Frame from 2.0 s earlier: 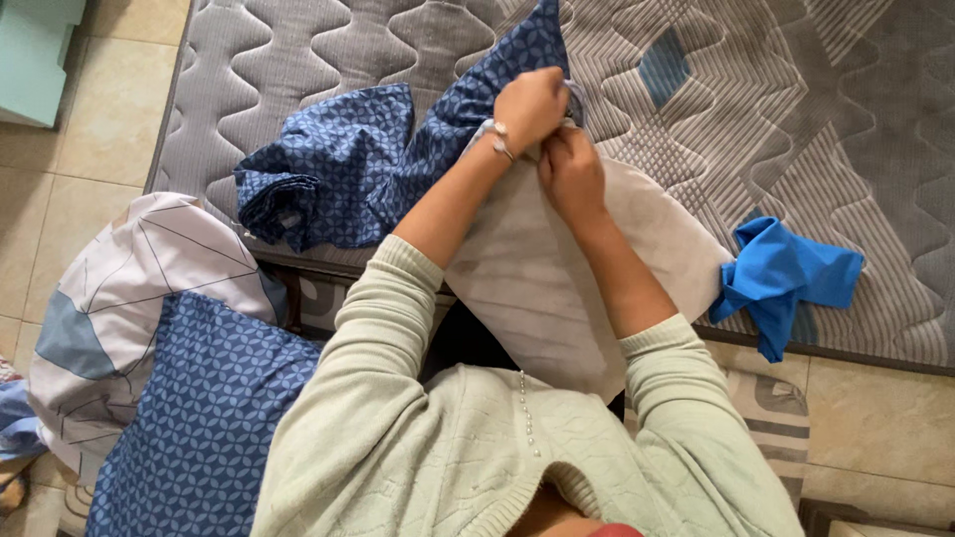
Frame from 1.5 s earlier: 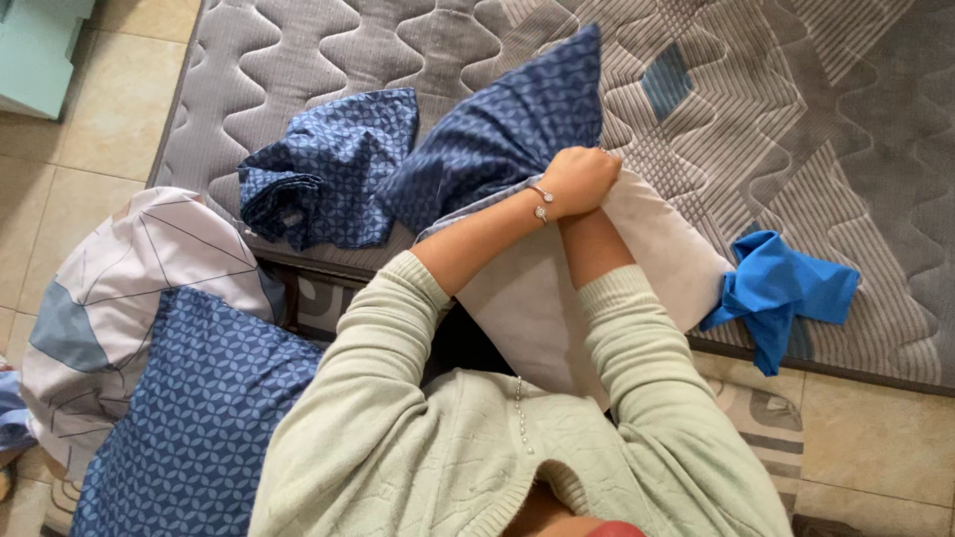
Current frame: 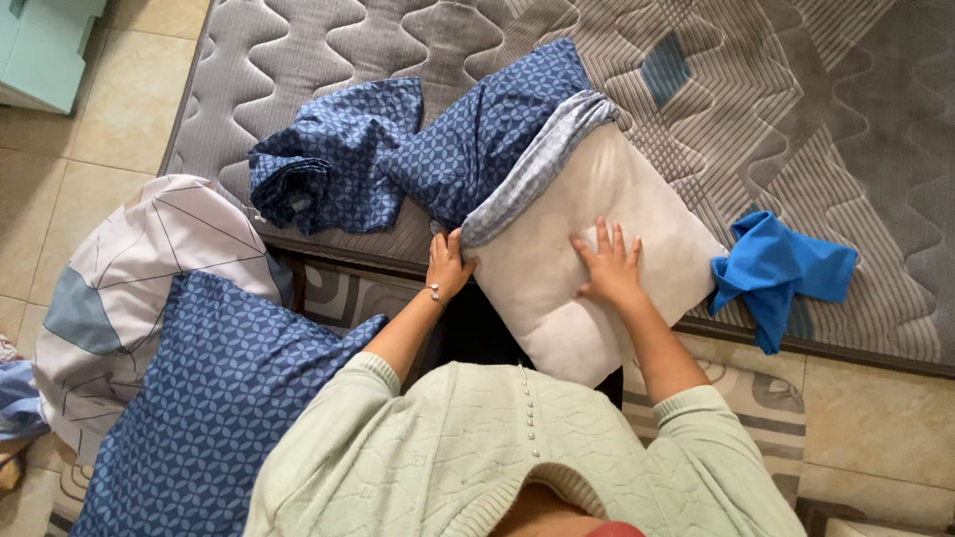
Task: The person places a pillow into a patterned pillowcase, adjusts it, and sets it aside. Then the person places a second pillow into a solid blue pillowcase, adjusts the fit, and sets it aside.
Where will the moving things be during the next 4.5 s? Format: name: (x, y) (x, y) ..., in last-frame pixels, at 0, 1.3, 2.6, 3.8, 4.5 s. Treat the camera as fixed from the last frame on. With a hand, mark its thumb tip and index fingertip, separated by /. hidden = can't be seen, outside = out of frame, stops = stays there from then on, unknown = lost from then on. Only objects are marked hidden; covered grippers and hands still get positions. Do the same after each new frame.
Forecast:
white pillow with yellow patch: (575, 246) (513, 284) (509, 297) (657, 64) (602, 75)
blue patterned pillowcase: (492, 134) (531, 181) (536, 200) (535, 119) (555, 145)
left hand: (476, 262)/(456, 231) (423, 207)/(416, 203) (441, 247)/(434, 228) outside (475, 11)/(498, 42)
right hand: (578, 295)/(573, 239) (607, 233)/(611, 223) (602, 279)/(606, 256) (716, 53)/(724, 37) (703, 80)/(712, 69)

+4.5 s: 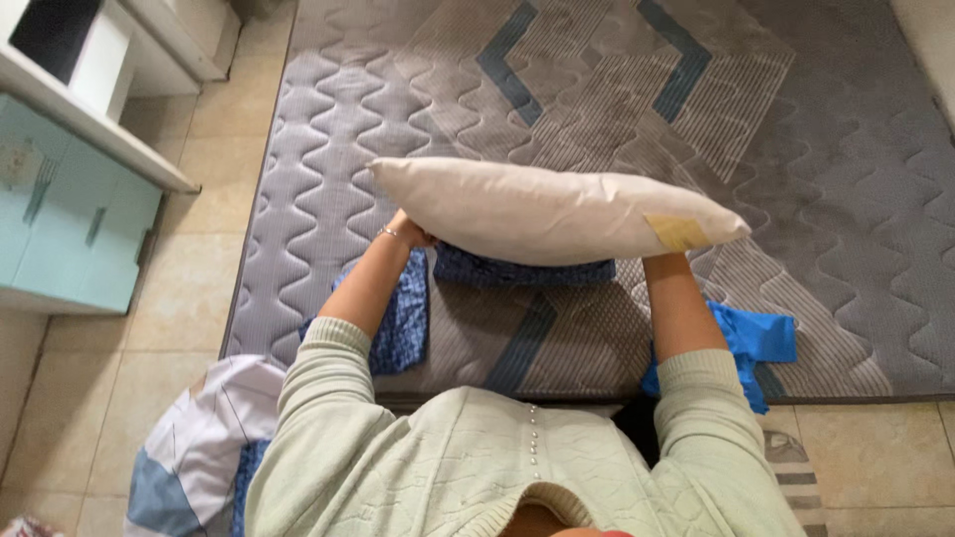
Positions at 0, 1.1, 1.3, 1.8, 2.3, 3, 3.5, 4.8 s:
white pillow with yellow patch: (549, 212) (624, 227) (657, 254) (676, 203) (652, 126) (663, 26) (639, 93) (655, 98)
blue patterned pillowcase: (522, 270) (602, 163) (628, 182) (650, 140) (639, 189) (651, 151) (635, 178) (638, 179)
left hand: (439, 181)/(460, 200) (503, 185)/(505, 193) (522, 215)/(515, 218) (520, 170)/(516, 180) (503, 99)/(515, 114) (463, 36)/(467, 47) (479, 79)/(480, 86) (477, 101)/(474, 110)
right hand: (631, 205)/(636, 196) (715, 217)/(720, 210) (759, 218)/(766, 213) (817, 138)/(814, 144) (793, 98)/(788, 113) (835, 31)/(827, 34) (802, 49)/(784, 69) (816, 91)/(820, 78)

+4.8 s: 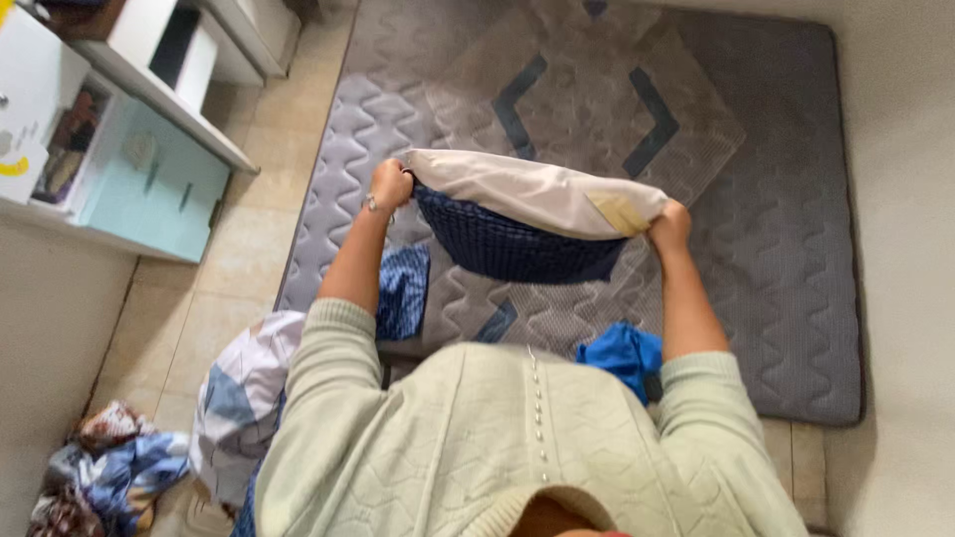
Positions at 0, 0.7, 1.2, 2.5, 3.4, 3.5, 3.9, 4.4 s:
white pillow with yellow patch: (534, 191) (538, 218) (550, 245) (606, 306) hidden hidden hidden hidden
blue patterned pillowcase: (515, 248) (513, 264) (509, 286) (523, 308) (506, 309) (509, 302) (523, 289) (548, 285)
left hand: (405, 172)/(405, 176) (409, 170)/(410, 176) (447, 193)/(440, 193) (510, 268)/(504, 262) (378, 267)/(378, 265) (369, 244)/(369, 242) (393, 272)/(395, 267) (407, 230)/(414, 231)
right hand: (644, 207)/(651, 196) (649, 225)/(654, 223) (633, 256)/(629, 261) (658, 313)/(641, 324) (634, 285)/(637, 283) (649, 278)/(649, 274) (661, 268)/(658, 265) (716, 257)/(703, 255)

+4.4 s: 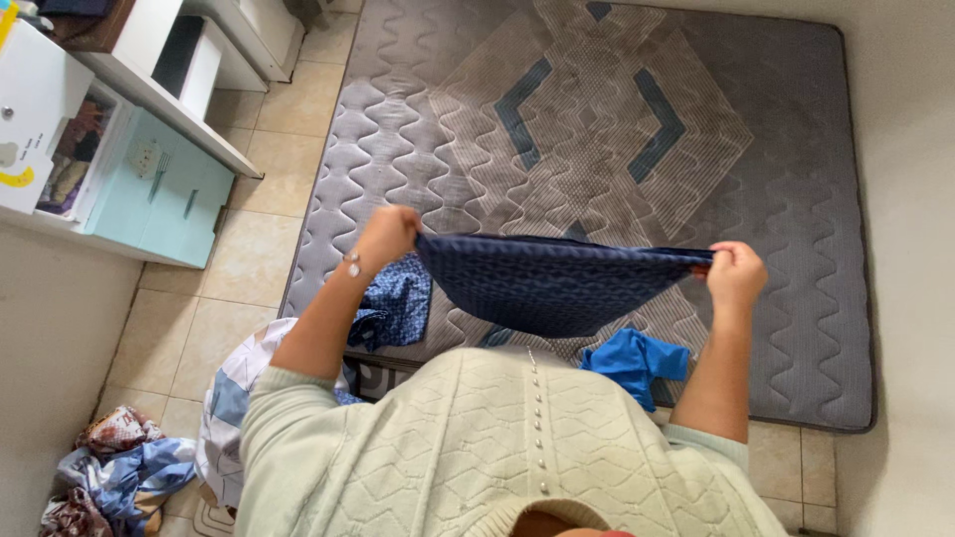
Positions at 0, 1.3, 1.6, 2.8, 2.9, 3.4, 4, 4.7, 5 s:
blue patterned pillowcase: (552, 280) (569, 282) (545, 246) (515, 244) (517, 260) (486, 251) (329, 306) (238, 411) (205, 445)
left hand: (411, 226)/(418, 227) (558, 259)/(559, 263) (537, 238)/(546, 241) (352, 276)/(349, 265) (356, 267)/(342, 263) (315, 262)/(311, 270) (137, 487)/(146, 475) outside outside
right hand: (720, 252)/(707, 249) (658, 227)/(683, 196) (650, 292)/(673, 294) (669, 226)/(647, 227) (660, 224)/(637, 233) (618, 212)/(617, 221) (376, 216)/(380, 216) (185, 323)/(198, 317) (143, 351)/(158, 345)

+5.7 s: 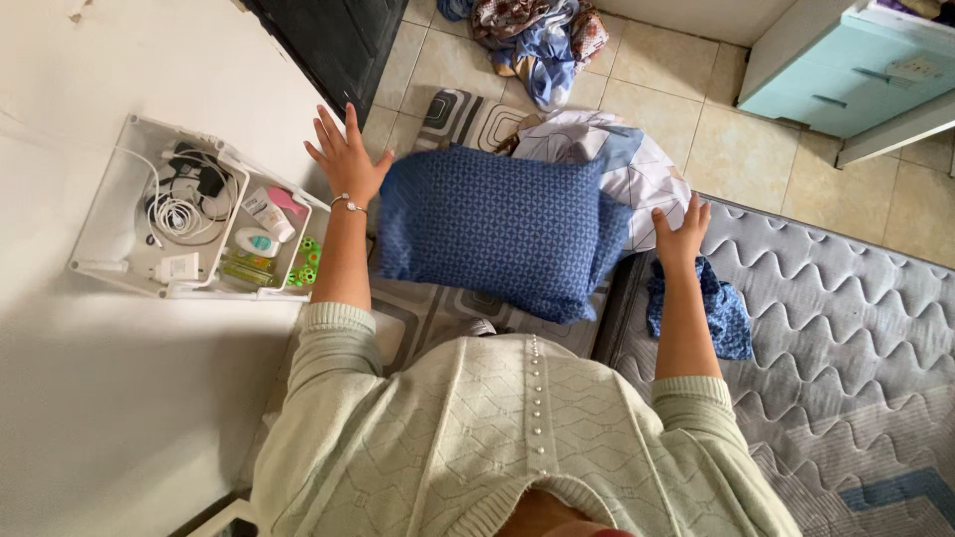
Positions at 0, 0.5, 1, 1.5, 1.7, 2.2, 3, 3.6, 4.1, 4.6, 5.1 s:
left hand: (390, 155)/(348, 105) (408, 169)/(377, 121) (507, 171)/(493, 108) (660, 278)/(690, 215) (714, 366)/(763, 313) outside outside outside outside outside (421, 468)/(396, 505)
right hand: (654, 210)/(698, 192) (658, 222)/(701, 205) (714, 279)/(769, 284) (775, 506)/outside outside outside outside outside outside outside (365, 501)/(314, 498)

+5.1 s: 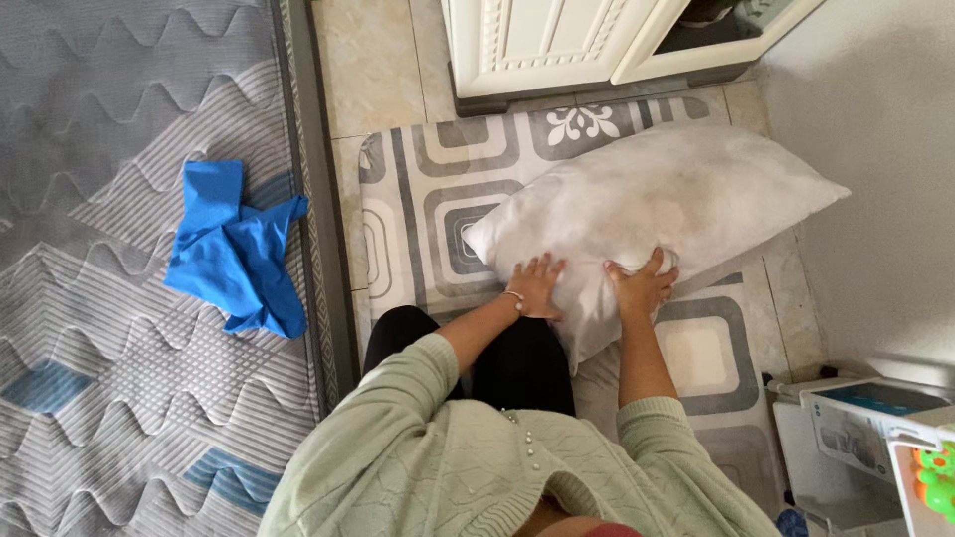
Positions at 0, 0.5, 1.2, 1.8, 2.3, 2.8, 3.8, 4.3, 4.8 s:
plain white pillow: (642, 216) (624, 197) (257, 178) outside (38, 472) (26, 467) (79, 413) (89, 410) (49, 415)
left hand: (559, 322)/(563, 260) (575, 244)/(559, 214) (234, 262)/(188, 246) outside outside (94, 533)/outside (143, 467)/(100, 508) (143, 473)/(98, 513) (128, 474)/(97, 517)
right hand: (604, 265)/(662, 249) (613, 193)/(620, 190) (442, 136)/(461, 138) outside (179, 351)/(129, 328) (38, 413)/outside (93, 359)/(40, 313) (95, 365)/(40, 316) (41, 356)/outside

